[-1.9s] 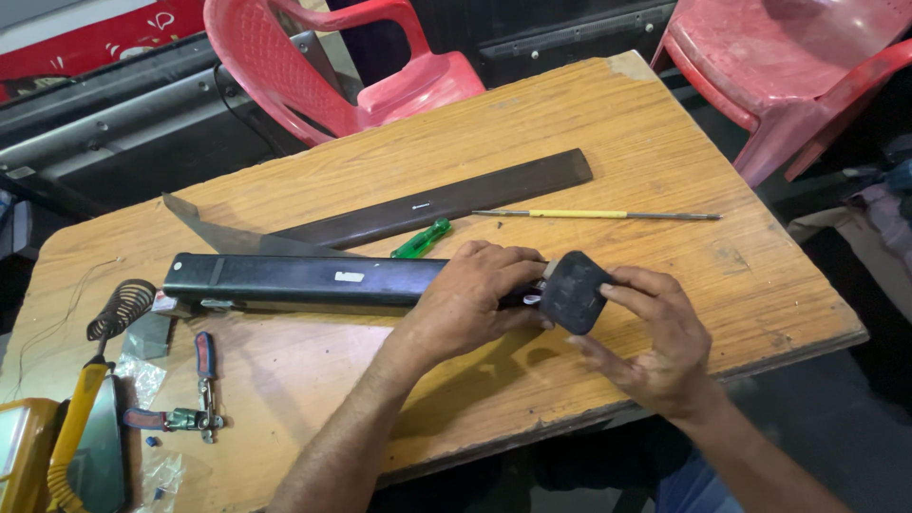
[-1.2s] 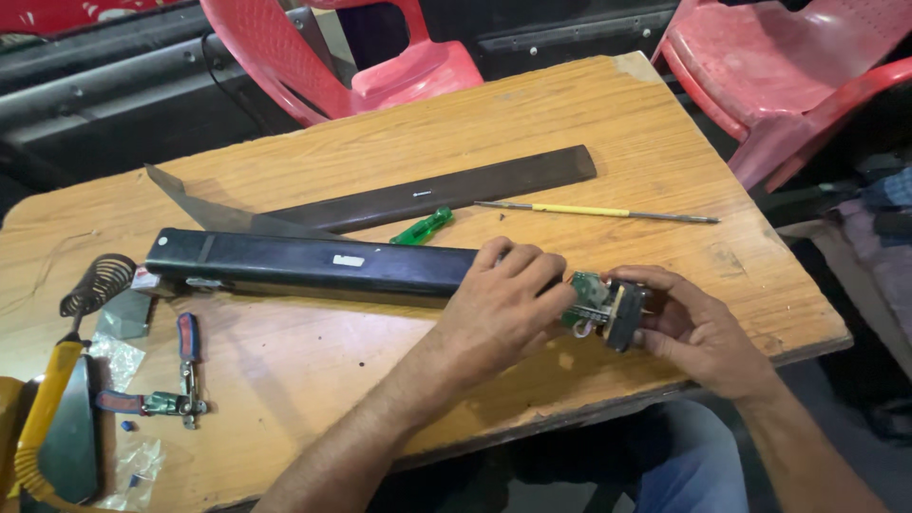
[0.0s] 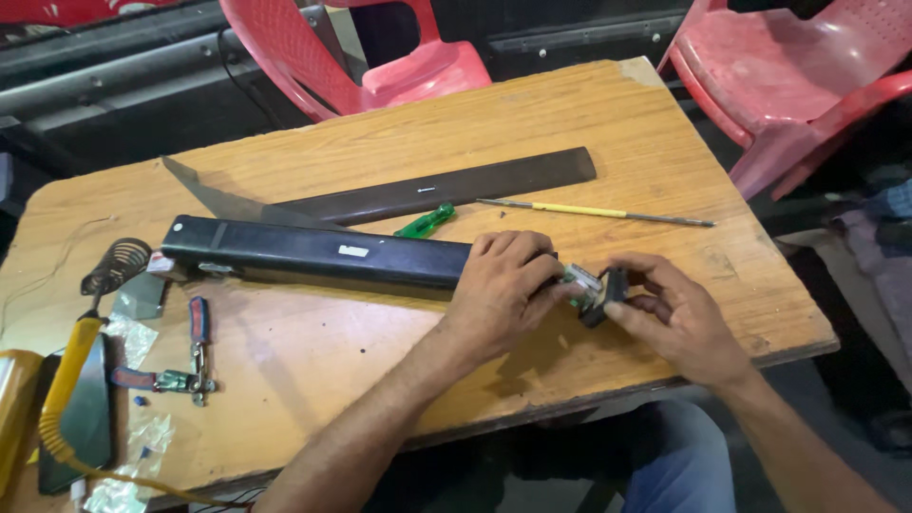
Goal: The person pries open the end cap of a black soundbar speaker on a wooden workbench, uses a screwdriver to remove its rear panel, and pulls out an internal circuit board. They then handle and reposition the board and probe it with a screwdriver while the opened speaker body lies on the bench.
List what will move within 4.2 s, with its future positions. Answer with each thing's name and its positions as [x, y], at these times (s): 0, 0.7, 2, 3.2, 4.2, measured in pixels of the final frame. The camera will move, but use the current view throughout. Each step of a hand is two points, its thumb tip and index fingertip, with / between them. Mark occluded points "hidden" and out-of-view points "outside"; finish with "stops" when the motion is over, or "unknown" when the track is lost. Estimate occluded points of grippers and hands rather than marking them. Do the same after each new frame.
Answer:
black end cap with green circuit board: [596, 292] [587, 275] [592, 288] [585, 320] [588, 296]
left hand: [574, 294]/[559, 276] [581, 341]/[564, 300] [595, 313]/[583, 295] [565, 338]/[566, 314] [587, 307]/[576, 282]
right hand: [618, 310]/[611, 265] [600, 261]/[590, 249] [607, 263]/[595, 254] [595, 309]/[588, 292] [580, 313]/[579, 295]

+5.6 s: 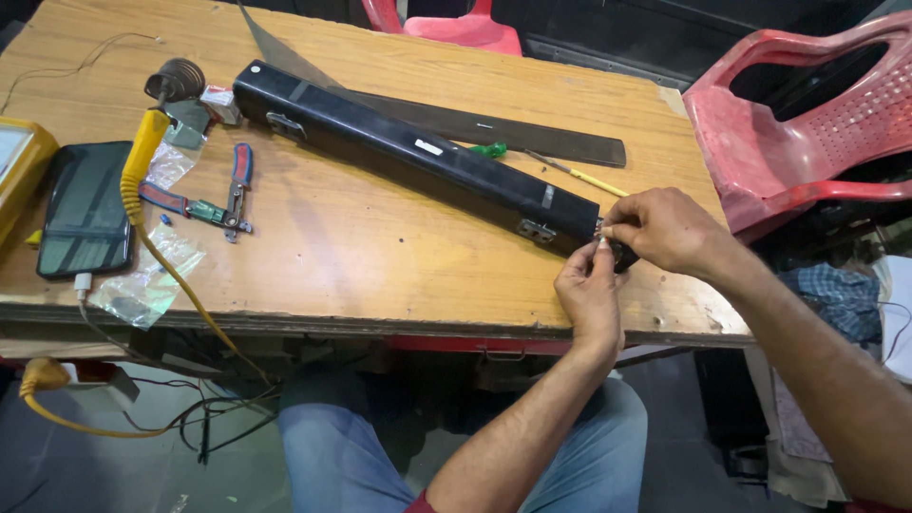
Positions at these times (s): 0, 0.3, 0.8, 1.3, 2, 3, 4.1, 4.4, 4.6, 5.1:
right hand: [610, 232]/[613, 224] [607, 241]/[614, 236] [608, 233]/[616, 227] [611, 229]/[610, 228] [634, 233]/[629, 225] [627, 242]/[624, 241] [627, 240]/[625, 238] [628, 243]/[625, 240] [629, 246]/[623, 242] [631, 246]/[630, 236]

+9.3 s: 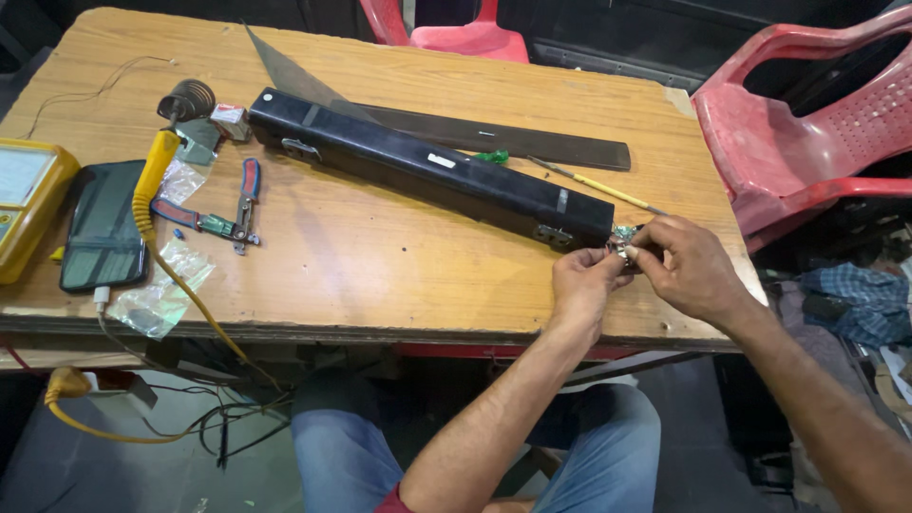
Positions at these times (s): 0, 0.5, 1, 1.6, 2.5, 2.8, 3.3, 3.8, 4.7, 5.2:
right hand: [633, 253]/[638, 247] [632, 249]/[638, 245] [634, 251]/[638, 245] [638, 234]/[639, 230] [631, 215]/[637, 209] [642, 229]/[645, 220] [638, 238]/[628, 228] [630, 243]/[625, 230] [633, 233]/[631, 225] [633, 232]/[632, 224]

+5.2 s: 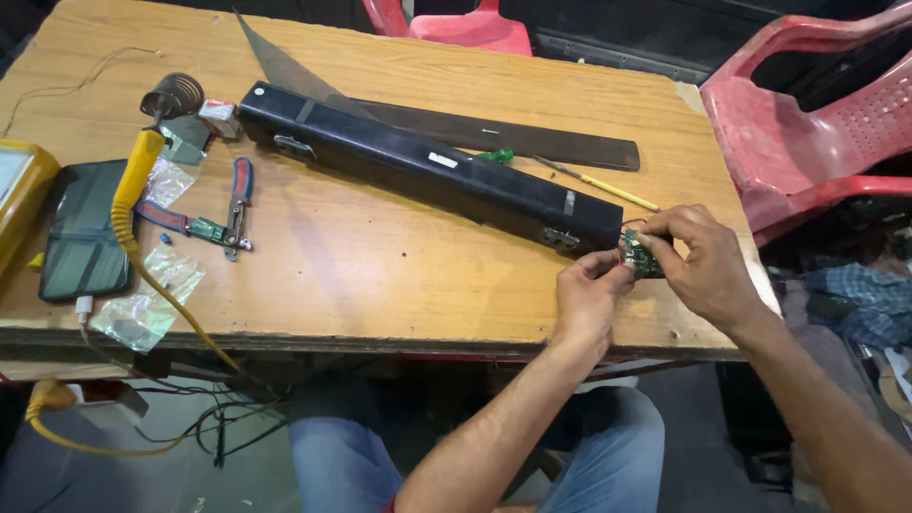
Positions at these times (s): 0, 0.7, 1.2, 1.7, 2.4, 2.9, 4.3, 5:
right hand: [645, 240]/[644, 231] [648, 239]/[647, 228] [646, 238]/[645, 228] [641, 218]/[641, 209] [644, 224]/[639, 215] [642, 226]/[637, 212] [639, 254]/[643, 242] [642, 258]/[641, 244]

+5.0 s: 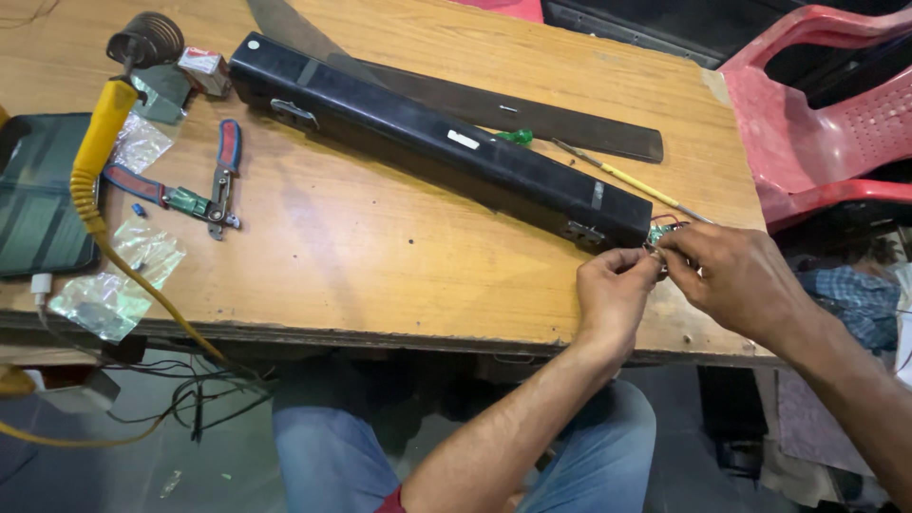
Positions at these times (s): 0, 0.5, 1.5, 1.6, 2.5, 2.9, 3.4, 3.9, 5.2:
black end cap with green circuit board: [665, 249] [678, 237] [678, 216] [681, 214] [685, 203] [692, 199] [691, 194] [682, 193] [685, 198]
left hand: [655, 255]/[659, 255] [648, 252]/[655, 252] [661, 239]/[664, 225] [663, 236]/[660, 226] [665, 228]/[666, 221] [668, 227]/[669, 220] [669, 223]/[671, 214] [667, 216]/[664, 209] [667, 220]/[661, 214]
right hand: [668, 261]/[667, 246] [660, 268]/[694, 229] [691, 224]/[698, 197] [698, 218]/[713, 189] [684, 230]/[705, 201] [672, 234]/[709, 197] [675, 222]/[707, 190] [667, 220]/[698, 183] [670, 221]/[698, 190]

